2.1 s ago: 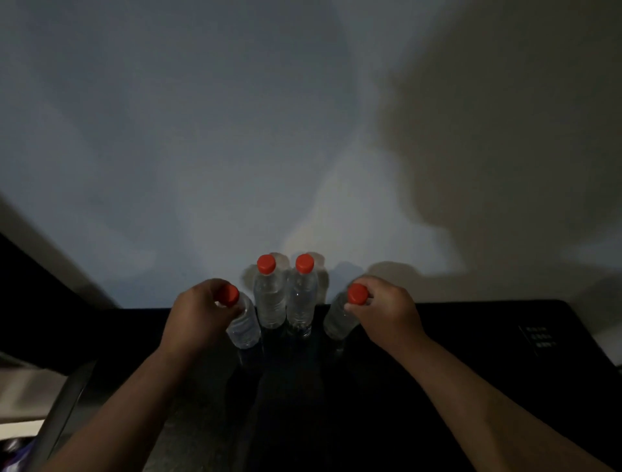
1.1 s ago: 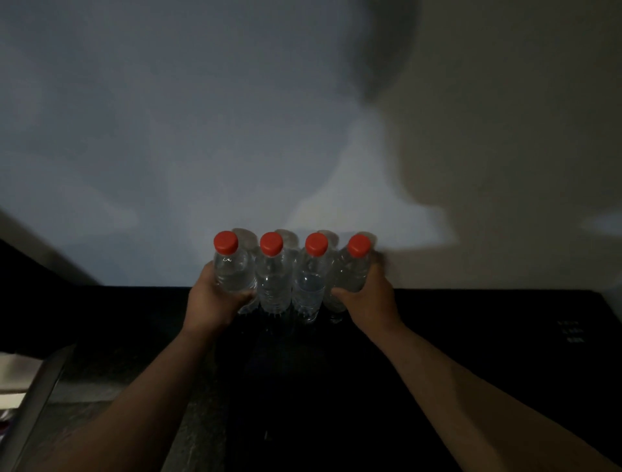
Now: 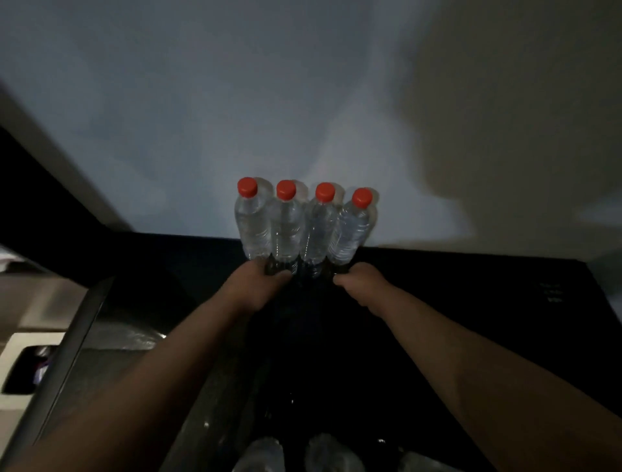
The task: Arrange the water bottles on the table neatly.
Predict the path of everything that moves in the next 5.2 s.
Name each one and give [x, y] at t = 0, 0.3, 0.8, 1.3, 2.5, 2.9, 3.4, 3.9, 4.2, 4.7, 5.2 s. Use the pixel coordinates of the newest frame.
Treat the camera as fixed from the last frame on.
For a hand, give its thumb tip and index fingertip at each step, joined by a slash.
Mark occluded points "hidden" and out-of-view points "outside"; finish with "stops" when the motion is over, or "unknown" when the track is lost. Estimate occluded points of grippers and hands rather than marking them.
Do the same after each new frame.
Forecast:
red-capped water bottle: [259, 459] [259, 459] [259, 459] outside [223, 236] [219, 232] [218, 218] stops
red-capped water bottle: [332, 457] [332, 457] [332, 457] [332, 463] [385, 246] [383, 237] [384, 230] stops
left hand: [288, 273]/[285, 274] [326, 441]/[345, 439] outside outside [228, 208]/[218, 204] [240, 248]/[222, 222] [241, 238]/[235, 220] [231, 276]/[231, 272] [213, 421]/[225, 398] outside outside
right hand: [335, 284]/[339, 287] [322, 366]/[327, 332] outside outside [385, 226]/[403, 218] [369, 247]/[372, 233] [362, 243]/[370, 230] [356, 269]/[361, 269] [311, 382]/[310, 364] outside outside

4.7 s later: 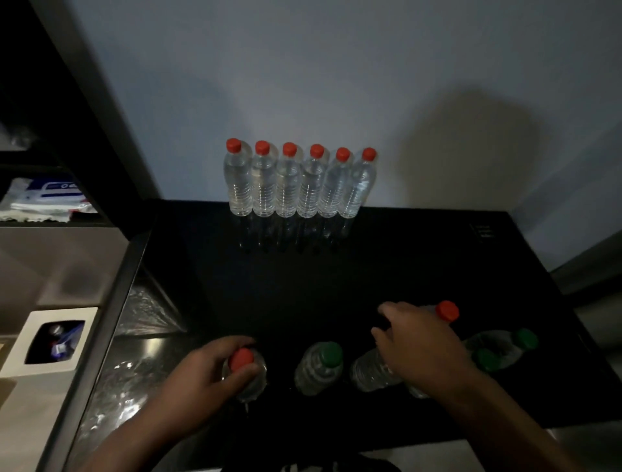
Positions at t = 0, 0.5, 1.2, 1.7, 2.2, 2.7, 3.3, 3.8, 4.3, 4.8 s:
red-capped water bottle: [245, 375] [245, 374] [237, 247] [234, 197] [237, 207] [238, 204] [235, 198] stops
red-capped water bottle: [375, 369] [381, 367] [305, 237] [271, 196] [273, 206] [270, 205] [261, 197] stops
red-capped water bottle: [434, 317] [434, 317] [434, 317] [434, 317] [434, 317] [434, 317] [434, 317] [434, 317] [430, 336] [362, 287]
green-capped water bottle: [466, 360] [466, 360] [466, 360] [466, 360] [466, 360] [466, 360] [466, 360] [466, 360] [483, 383] [418, 320]
left hand: [260, 377]/[266, 345] [257, 378]/[260, 355] [243, 233]/[242, 215] [241, 182]/[240, 168] [250, 215]/[242, 205] [255, 211]/[245, 192] [236, 225]/[220, 218] [405, 306]/[415, 295] [446, 322]/[451, 316] [368, 267]/[363, 255]
right hand: [369, 324]/[375, 319] [390, 367]/[400, 355] [304, 222]/[310, 217] [262, 179]/[270, 177] [258, 217]/[268, 200] [255, 218]/[263, 200] [309, 221]/[311, 213] [500, 307]/[491, 295] [475, 371]/[478, 347] [416, 305]/[426, 297]

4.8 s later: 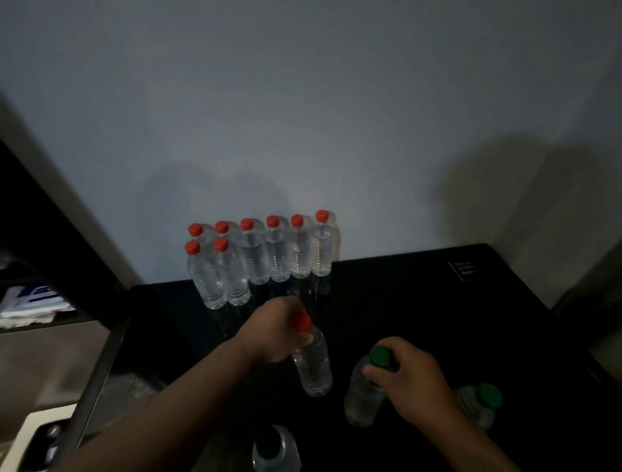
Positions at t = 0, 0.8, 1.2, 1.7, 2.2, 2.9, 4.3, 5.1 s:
red-capped water bottle: [311, 357] [276, 258] [279, 243] [282, 248] [281, 257] [282, 264] stops
green-capped water bottle: [366, 388] [283, 279] [267, 271] [268, 273] [252, 254] [255, 268] stops
green-capped water bottle: [476, 406] [476, 406] [476, 406] [476, 406] [476, 406] [476, 406] [476, 406] [463, 422]
left hand: [308, 336]/[304, 324] [282, 246]/[276, 240] [281, 235]/[273, 240] [274, 270]/[271, 254] [257, 249]/[255, 229] [238, 293]/[205, 278] [259, 394]/[264, 383] outside/[287, 443]
right hand: [364, 371]/[372, 361] [282, 270]/[286, 265] [265, 263]/[267, 258] [293, 265]/[284, 256] [278, 266]/[283, 259] [255, 285]/[291, 266] [326, 361]/[323, 342] [450, 423]/[468, 394]

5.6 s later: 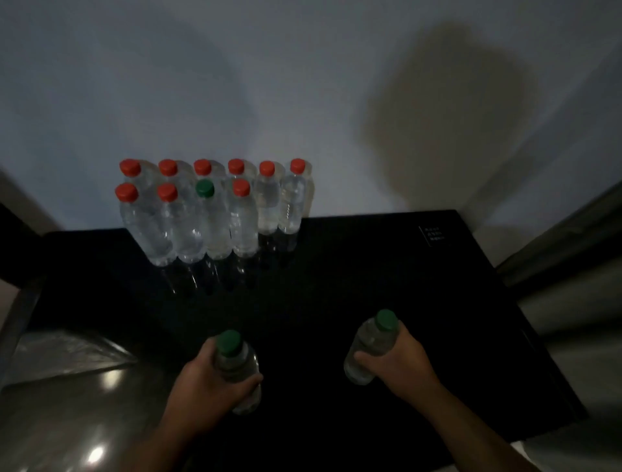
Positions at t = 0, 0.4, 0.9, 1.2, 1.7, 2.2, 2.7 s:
green-capped water bottle: [238, 371] [271, 257] [278, 223] [272, 220] stops
green-capped water bottle: [371, 346] [328, 257] [310, 218] [307, 224] [300, 218] stops
left hand: [261, 384]/[238, 348] [292, 268]/[268, 236] [298, 222]/[267, 199] [245, 227]/[213, 216] [183, 244]/[162, 222] [185, 239]/[148, 224] [112, 197]/[140, 200]
right hand: [354, 357]/[374, 326] [315, 277]/[324, 253] [297, 235]/[306, 210] [296, 241]/[307, 215] [273, 247]/[300, 219] [270, 241]/[301, 220] [311, 189]/[295, 191]

